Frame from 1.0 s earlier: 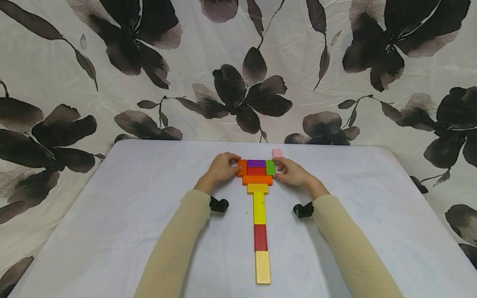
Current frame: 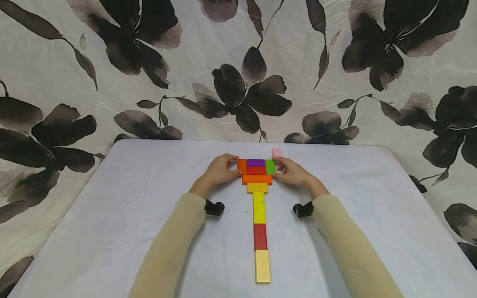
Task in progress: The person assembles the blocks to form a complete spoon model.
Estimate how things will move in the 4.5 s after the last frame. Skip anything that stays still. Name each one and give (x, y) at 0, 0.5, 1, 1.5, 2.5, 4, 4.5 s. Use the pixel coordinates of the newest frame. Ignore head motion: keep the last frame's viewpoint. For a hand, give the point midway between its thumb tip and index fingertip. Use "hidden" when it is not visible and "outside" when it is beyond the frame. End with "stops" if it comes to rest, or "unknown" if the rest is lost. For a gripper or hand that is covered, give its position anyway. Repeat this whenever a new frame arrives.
pink rectangular block: (277, 153) (277, 153) (277, 153) (277, 153) (278, 155) (273, 149) (260, 152)
right hand: (265, 167) (265, 166) (266, 166) (268, 162) (271, 156) (271, 151) (259, 151)

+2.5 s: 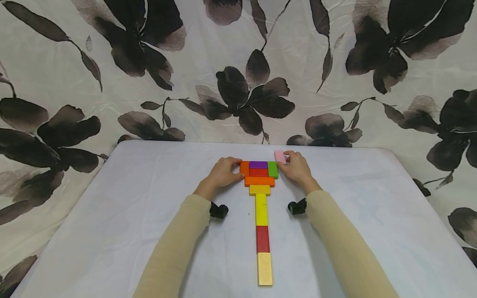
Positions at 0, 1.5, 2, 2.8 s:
pink rectangular block: (280, 156) (276, 151) (263, 153) (258, 157)
right hand: (274, 158) (274, 152) (261, 153) (256, 155)

